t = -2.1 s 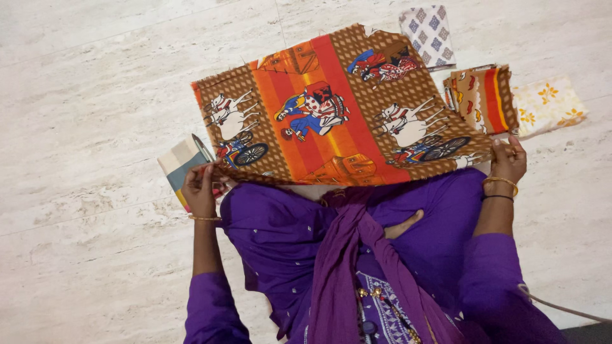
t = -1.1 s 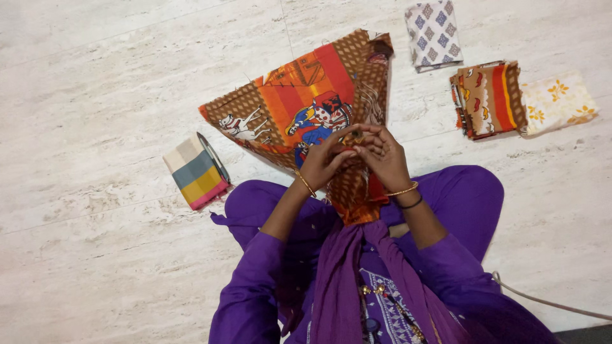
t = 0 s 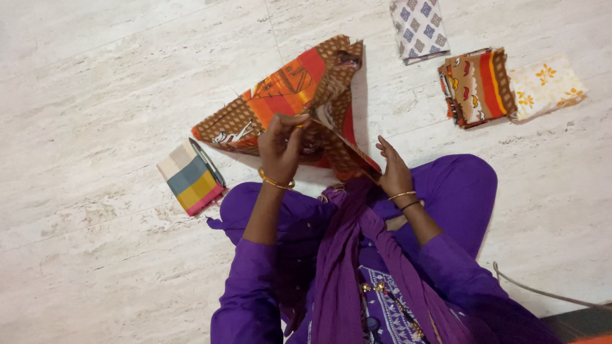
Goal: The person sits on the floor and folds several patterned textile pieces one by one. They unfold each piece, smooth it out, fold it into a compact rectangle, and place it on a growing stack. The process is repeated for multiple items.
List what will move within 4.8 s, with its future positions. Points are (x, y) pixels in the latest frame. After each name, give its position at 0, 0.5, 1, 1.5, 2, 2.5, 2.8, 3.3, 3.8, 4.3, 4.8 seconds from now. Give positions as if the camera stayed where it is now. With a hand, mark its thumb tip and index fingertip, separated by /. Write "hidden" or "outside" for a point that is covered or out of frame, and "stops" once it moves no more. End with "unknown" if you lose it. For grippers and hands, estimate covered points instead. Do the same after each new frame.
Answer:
orange and brown folk-print cloth: (304, 103) (320, 138) (314, 127) (238, 35) (301, 92) (296, 129) (296, 124) (383, 129) (354, 119) (320, 107) (321, 137)
left hand: (302, 128)/(303, 123) (210, 141)/(205, 142) (200, 94)/(198, 99) (139, 161)/(133, 169) (354, 183)/(355, 180) (369, 173)/(365, 164) (348, 166)/(346, 149) (263, 145)/(263, 137) (193, 122)/(194, 115) (203, 172)/(207, 165) (248, 202)/(250, 186)
right hand: (369, 172)/(379, 136) (447, 133)/(447, 96) (402, 35)/(398, 4) unknown

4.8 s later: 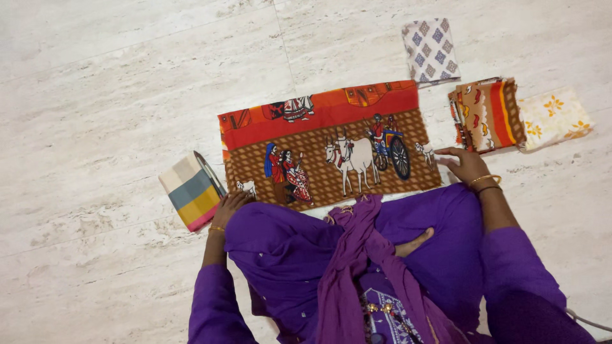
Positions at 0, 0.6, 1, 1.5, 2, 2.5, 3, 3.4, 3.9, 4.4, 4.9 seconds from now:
orange and brown folk-print cloth: (328, 146) (326, 142) (324, 143) (323, 147) (320, 143) (323, 143) (331, 147) (314, 130) (278, 146) (317, 133) (364, 129)
left hand: (250, 207)/(253, 191) (260, 201)/(250, 181) (257, 202)/(249, 182) (258, 205)/(246, 182) (255, 201)/(247, 180) (253, 197)/(247, 179) (266, 226)/(261, 210) (271, 232)/(267, 217) (264, 226)/(263, 211) (251, 209)/(251, 196) (271, 162)/(265, 149)
right hand: (438, 161)/(435, 153) (291, 181)/(285, 160) (397, 124)/(411, 107) (317, 136)/(314, 115) (391, 94)/(398, 75) (411, 155)/(425, 153) (406, 149)/(427, 144) (375, 112)/(380, 106) (266, 188)/(259, 172) (357, 170)/(342, 156) (377, 184)/(374, 164)

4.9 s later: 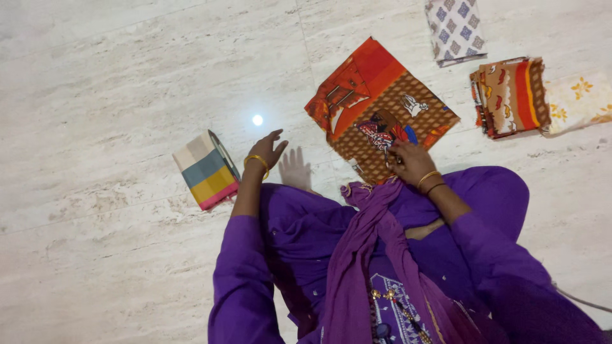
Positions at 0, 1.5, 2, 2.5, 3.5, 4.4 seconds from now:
orange and brown folk-print cloth: (381, 110) (395, 94) (384, 103) (365, 108) stops
left hand: (285, 143)/(279, 131) (319, 144)/(318, 130) (328, 136)/(324, 119) (321, 146)/(308, 148) (309, 146)/(306, 150) (306, 153)/(305, 134)
right hand: (393, 167)/(391, 147) (315, 294)/(297, 302) (418, 171)/(421, 156) (429, 152)/(435, 143) (424, 141)/(432, 139) (424, 149)/(432, 131)

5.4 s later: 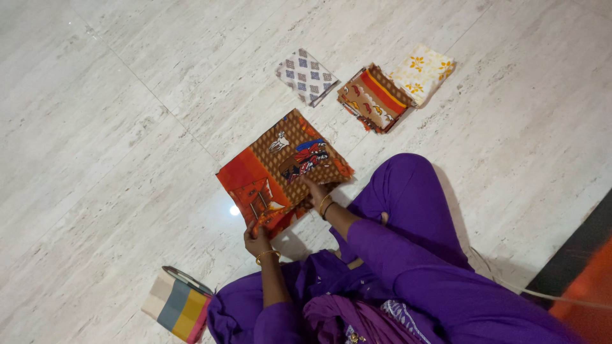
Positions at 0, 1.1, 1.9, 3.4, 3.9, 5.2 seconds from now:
orange and brown folk-print cloth: (284, 170) (280, 174) (278, 182) (298, 181) stops
left hand: (259, 222)/(252, 219) (257, 234)/(254, 233) (261, 233)/(256, 240) (286, 229)/(270, 216) (303, 233)/(275, 216) (303, 228)/(277, 212)
right hand: (300, 176)/(302, 174) (339, 169)/(336, 160) (325, 186)/(333, 174) (311, 197)/(305, 180) (296, 196)/(293, 173) (331, 147)/(335, 131)

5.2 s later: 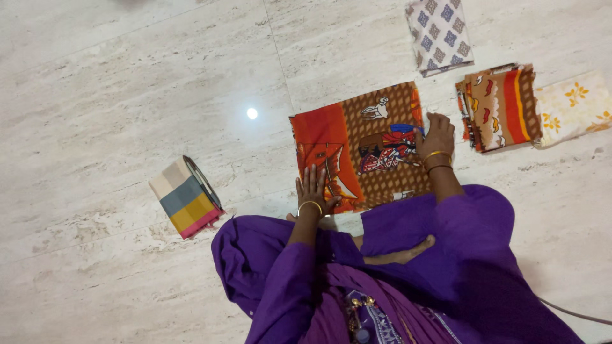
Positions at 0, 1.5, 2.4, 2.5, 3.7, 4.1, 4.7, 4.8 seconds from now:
orange and brown folk-print cloth: (361, 148) (338, 145) (364, 145) (369, 152) (361, 160) (422, 115) (358, 151) (356, 150)
left hand: (341, 197)/(322, 168) (309, 168)/(316, 172) (336, 172)/(337, 170) (333, 174)/(331, 163) (355, 200)/(328, 165) (344, 181)/(326, 160) (310, 173)/(290, 162) (324, 176)/(305, 159)
right hand: (416, 130)/(431, 114) (318, 192)/(310, 169) (370, 182)/(357, 178) (376, 180)/(366, 177) (396, 144)/(409, 130) (420, 117)/(417, 106) (334, 196)/(328, 187) (337, 183)/(333, 171)

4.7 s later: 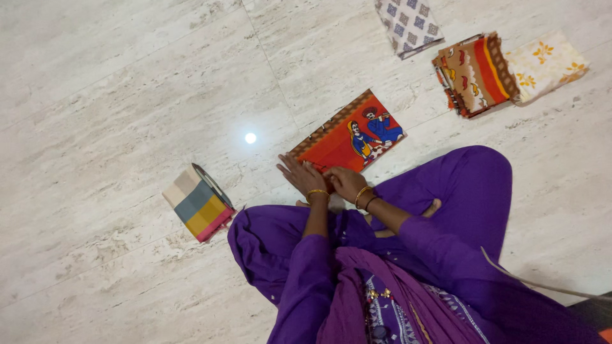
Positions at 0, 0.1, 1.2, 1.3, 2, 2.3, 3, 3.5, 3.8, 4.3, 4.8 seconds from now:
orange and brown folk-print cloth: (349, 137) (347, 137) (348, 150) (349, 152) (330, 154) (326, 158) (327, 161) (435, 65) (477, 80) (476, 79) (471, 71)
left hand: (308, 164)/(288, 155) (321, 165)/(302, 151) (348, 184)/(322, 159) (346, 182)/(323, 159) (304, 158)/(313, 160) (313, 166)/(309, 166) (328, 181)/(319, 159) (339, 187)/(310, 170) (339, 188)/(311, 169) (339, 186)/(310, 167) (290, 161)/(278, 147)
right hand: (332, 180)/(326, 172) (333, 168)/(329, 157) (383, 140)/(398, 121) (387, 144)/(406, 126) (317, 176)/(318, 156) (349, 168)/(348, 152) (342, 170)/(346, 154) (457, 78)/(459, 60) (499, 89)/(517, 77) (456, 117)/(474, 96) (462, 118)/(465, 108)

